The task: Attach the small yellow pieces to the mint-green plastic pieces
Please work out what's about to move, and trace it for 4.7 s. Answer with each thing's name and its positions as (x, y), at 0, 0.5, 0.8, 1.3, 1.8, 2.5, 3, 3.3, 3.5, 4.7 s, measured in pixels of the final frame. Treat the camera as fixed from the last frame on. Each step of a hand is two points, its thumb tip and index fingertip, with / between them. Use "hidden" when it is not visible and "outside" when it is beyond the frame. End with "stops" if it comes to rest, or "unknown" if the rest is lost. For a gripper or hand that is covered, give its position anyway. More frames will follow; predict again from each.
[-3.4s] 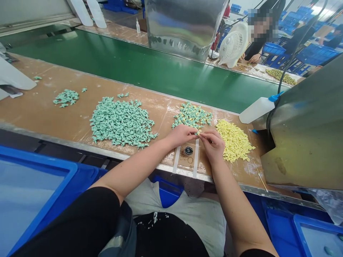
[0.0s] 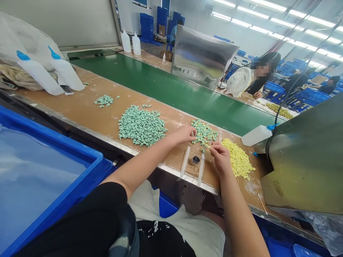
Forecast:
small yellow piece: (208, 146) (209, 145) (207, 144) (205, 145) (206, 147) (203, 142) hidden hidden hidden hidden
mint-green plastic piece: (195, 136) (205, 143) (205, 144) (204, 146) (205, 147) (202, 143) hidden hidden hidden hidden
small yellow piece: hidden hidden hidden hidden hidden hidden (212, 144) (206, 146) (205, 149) (199, 152)
left hand: (194, 139)/(194, 138) (206, 146)/(206, 141) (205, 147)/(205, 144) (203, 148)/(202, 147) (204, 150)/(202, 149) (204, 145)/(205, 145) (204, 147)/(201, 148) (208, 145)/(202, 151) (209, 146)/(201, 151) (179, 132)/(178, 132)
right hand: (209, 148)/(209, 149) (211, 145)/(211, 146) (209, 145)/(208, 145) (207, 147)/(206, 148) (206, 148)/(209, 145) (222, 149)/(224, 151) (212, 145)/(212, 148) (206, 147)/(206, 148) (206, 149)/(205, 149) (201, 153)/(199, 154)

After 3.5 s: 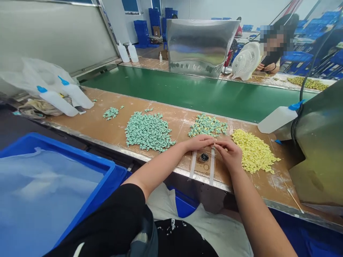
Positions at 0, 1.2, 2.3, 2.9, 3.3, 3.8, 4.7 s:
small yellow piece: (213, 145) (206, 149) (216, 138) (215, 143) (213, 142) hidden hidden
mint-green plastic piece: hidden (183, 126) (214, 138) (213, 143) (212, 143) hidden hidden
left hand: (216, 141)/(209, 147) (184, 130)/(183, 131) (216, 143)/(215, 139) (213, 144)/(214, 146) (210, 143)/(210, 145) (210, 140)/(211, 141) (211, 129)/(211, 135)
right hand: (214, 144)/(213, 145) (208, 150)/(207, 151) (217, 139)/(216, 139) (216, 142)/(217, 144) (213, 145)/(217, 132) (233, 136)/(233, 136) (228, 137)/(226, 137)

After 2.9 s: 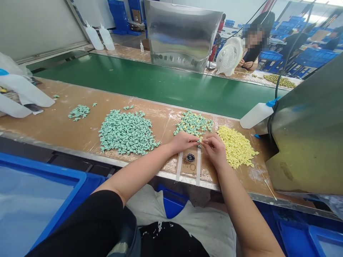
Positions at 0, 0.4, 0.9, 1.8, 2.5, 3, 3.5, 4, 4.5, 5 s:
small yellow piece: hidden hidden hidden (214, 133) (207, 136) (199, 139) (200, 139) (200, 141) (200, 151) (190, 155)
left hand: (199, 143)/(200, 145) (196, 142)/(197, 143) (196, 138)/(197, 139) (196, 127)/(197, 133) (196, 138)/(195, 138) (199, 136)/(194, 140) (199, 136)/(194, 142) (202, 137)/(193, 145) (185, 139)/(176, 143) (163, 142)/(161, 142)
right hand: (202, 141)/(203, 142) (199, 144)/(203, 130) (219, 133)/(218, 133) (213, 135)/(212, 134) (206, 137)/(204, 138) (199, 140)/(198, 140) (200, 140)/(198, 140) (202, 142)/(198, 141) (202, 151)/(200, 152) (191, 155)/(191, 159)

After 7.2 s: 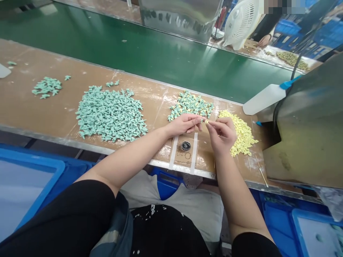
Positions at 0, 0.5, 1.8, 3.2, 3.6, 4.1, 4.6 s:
small yellow piece: (206, 121) (203, 122) (199, 123) hidden hidden hidden hidden
mint-green plastic piece: (203, 119) (202, 120) (197, 122) hidden hidden hidden hidden
left hand: (205, 119)/(208, 125) (205, 119)/(208, 126) (199, 124)/(192, 127) (197, 118)/(195, 121) (198, 119)/(195, 122) (200, 125)/(196, 126) (201, 126)/(196, 127)
right hand: (208, 124)/(207, 123) (204, 124)/(204, 124) (220, 125)/(221, 120) (202, 123)/(200, 124) (204, 123)/(203, 122) (207, 123)/(204, 124) (206, 124)/(205, 124)

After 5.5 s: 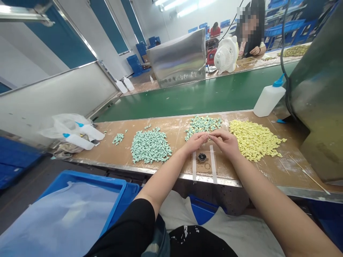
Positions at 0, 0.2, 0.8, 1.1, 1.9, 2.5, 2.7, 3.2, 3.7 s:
small yellow piece: (208, 136) (209, 137) (206, 143) (207, 145) (200, 155) (199, 151) (207, 136) stops
mint-green plastic piece: hidden hidden hidden hidden (171, 149) (195, 130) (204, 135) stops
left hand: (209, 133)/(204, 142) (209, 135)/(203, 144) (209, 139)/(202, 151) (208, 139)/(207, 153) (169, 154)/(169, 156) (197, 132)/(196, 131) (206, 135)/(206, 133) (208, 139)/(209, 137) (207, 140)/(209, 139)
right hand: (209, 136)/(208, 137) (209, 138)/(208, 139) (206, 145)/(205, 145) (208, 145)/(207, 146) (200, 154)/(202, 157) (201, 150)/(201, 153) (207, 136)/(208, 137) stops

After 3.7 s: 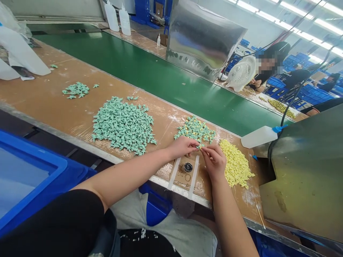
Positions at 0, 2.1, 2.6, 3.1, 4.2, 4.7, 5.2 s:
left hand: (198, 150)/(200, 150) (201, 151)/(196, 151) (199, 143)/(196, 144) (199, 148)/(196, 146) (197, 148)/(201, 129) (197, 143)/(203, 128) (200, 138)/(202, 126)

